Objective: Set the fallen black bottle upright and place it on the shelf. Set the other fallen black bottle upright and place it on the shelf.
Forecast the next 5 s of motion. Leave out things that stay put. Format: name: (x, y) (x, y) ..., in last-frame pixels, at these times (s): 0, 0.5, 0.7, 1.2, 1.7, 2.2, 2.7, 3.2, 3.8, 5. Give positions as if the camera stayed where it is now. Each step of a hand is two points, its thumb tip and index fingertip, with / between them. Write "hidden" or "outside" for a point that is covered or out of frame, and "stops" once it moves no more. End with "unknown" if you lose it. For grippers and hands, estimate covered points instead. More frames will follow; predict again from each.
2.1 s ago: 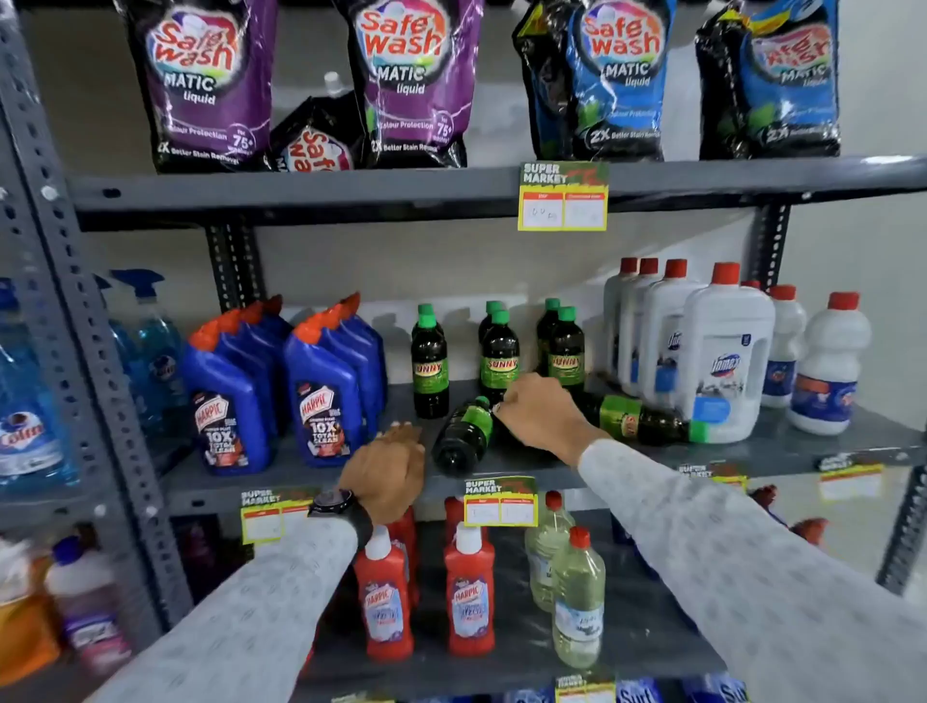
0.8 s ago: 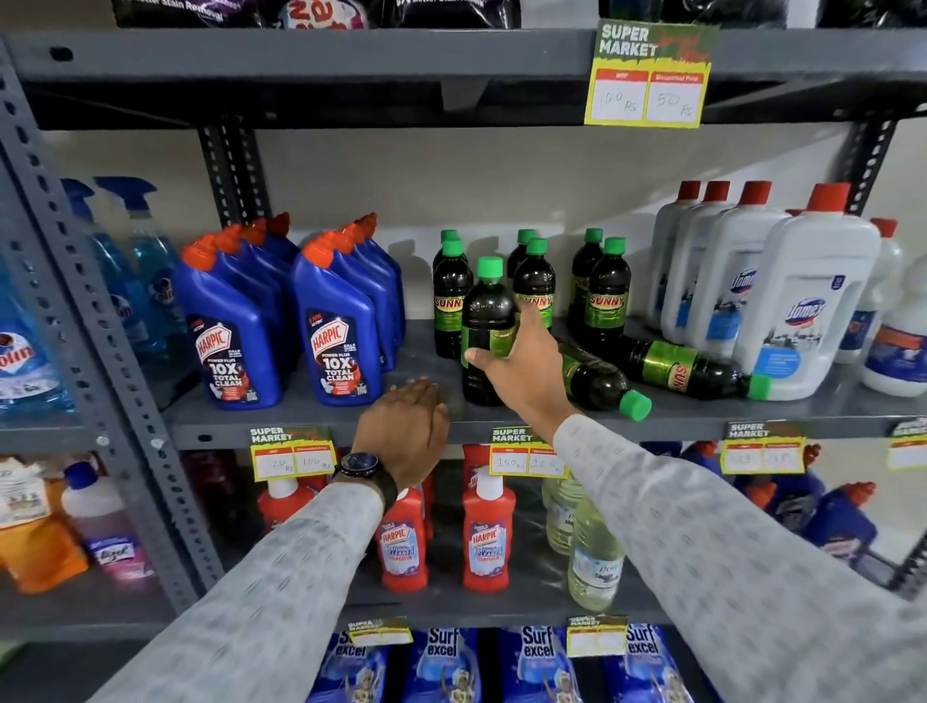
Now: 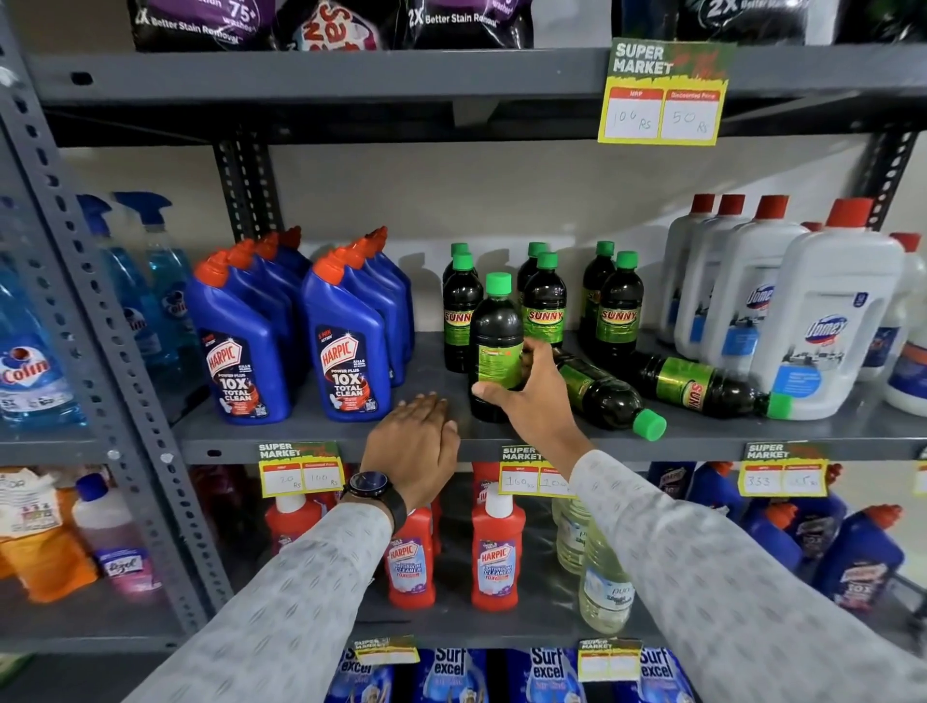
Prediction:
black Sunny bottle with green cap: (598, 394) (598, 394) (598, 394) (598, 394) (598, 394) (611, 396) (615, 371) (582, 350) (571, 351) (566, 350)
right hand: (475, 388)/(511, 346) (479, 389)/(507, 343) (484, 391)/(504, 343) (474, 395)/(501, 358) (524, 360)/(544, 319) (581, 411)/(622, 378) (593, 369)/(627, 341) (553, 331)/(581, 292) (554, 367)/(580, 323) (595, 370)/(621, 336)

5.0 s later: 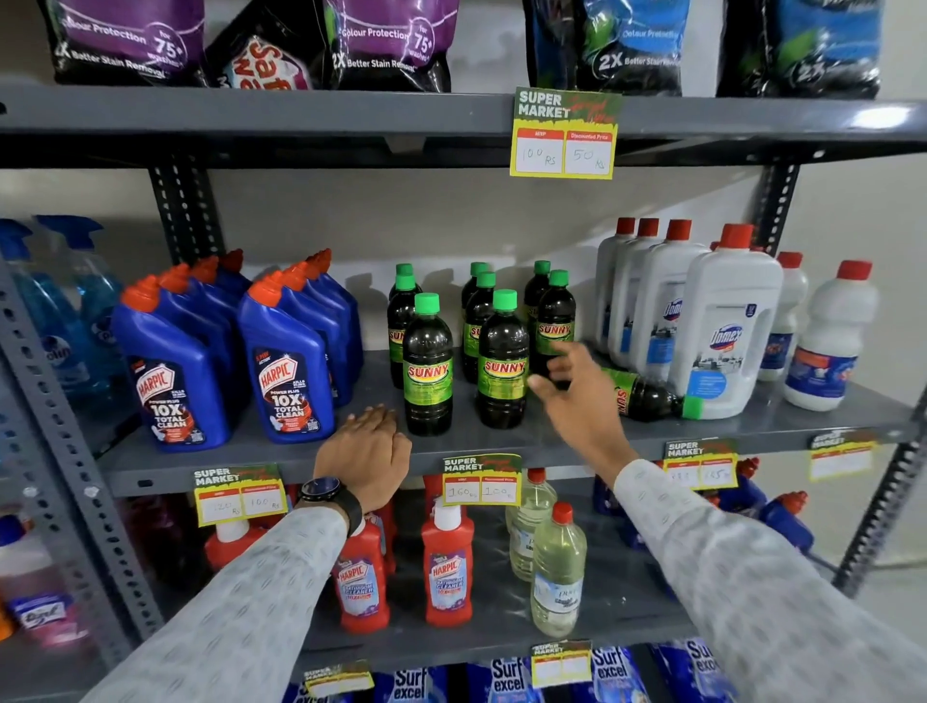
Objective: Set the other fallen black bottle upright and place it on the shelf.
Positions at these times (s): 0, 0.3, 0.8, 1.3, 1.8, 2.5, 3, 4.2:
black Sunny bottle with green cap: (640, 397) (629, 399) (639, 404) (607, 346) (582, 362) (580, 361) (589, 362) (603, 359)
left hand: (398, 432)/(390, 411) (398, 433)/(390, 411) (398, 434)/(390, 410) (397, 429)/(388, 407) (398, 432)/(390, 409) (398, 432)/(391, 410) (398, 433)/(392, 411) (391, 418)/(386, 385)
right hand: (528, 381)/(551, 348) (634, 406)/(652, 382) (633, 414)/(655, 390) (626, 350)/(605, 306) (600, 335)/(550, 331) (560, 407)/(579, 363) (569, 410)/(591, 365) (569, 394)/(596, 369)

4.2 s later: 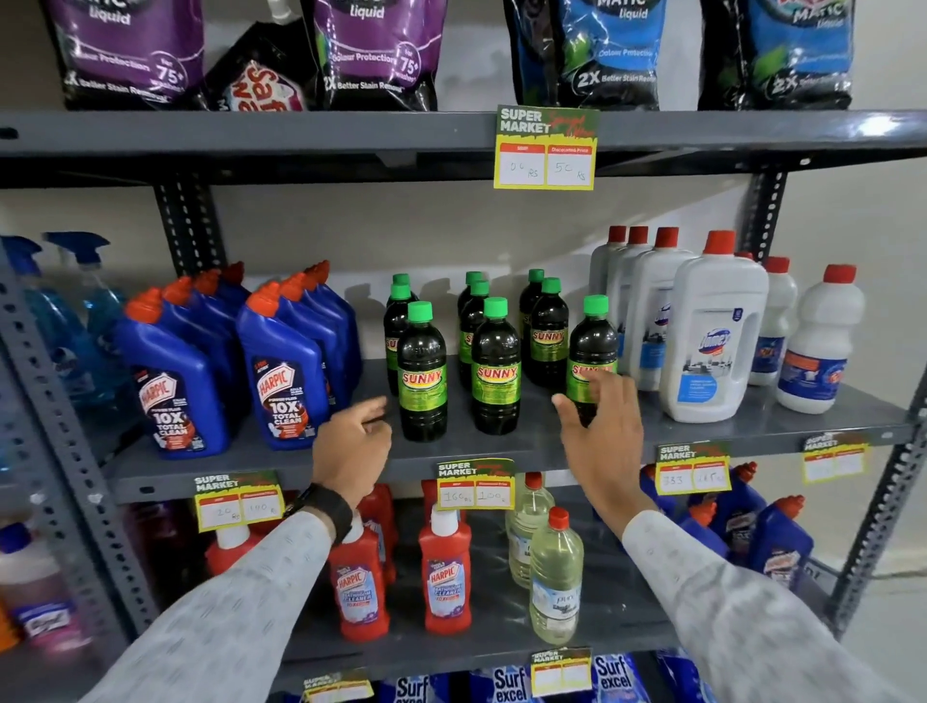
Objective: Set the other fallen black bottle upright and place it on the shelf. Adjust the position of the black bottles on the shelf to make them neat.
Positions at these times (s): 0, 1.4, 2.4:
left hand: (385, 424)/(381, 392) (400, 434)/(367, 405) (400, 445)/(371, 438)
right hand: (559, 399)/(585, 374) (512, 413)/(532, 373) (561, 413)/(594, 380)

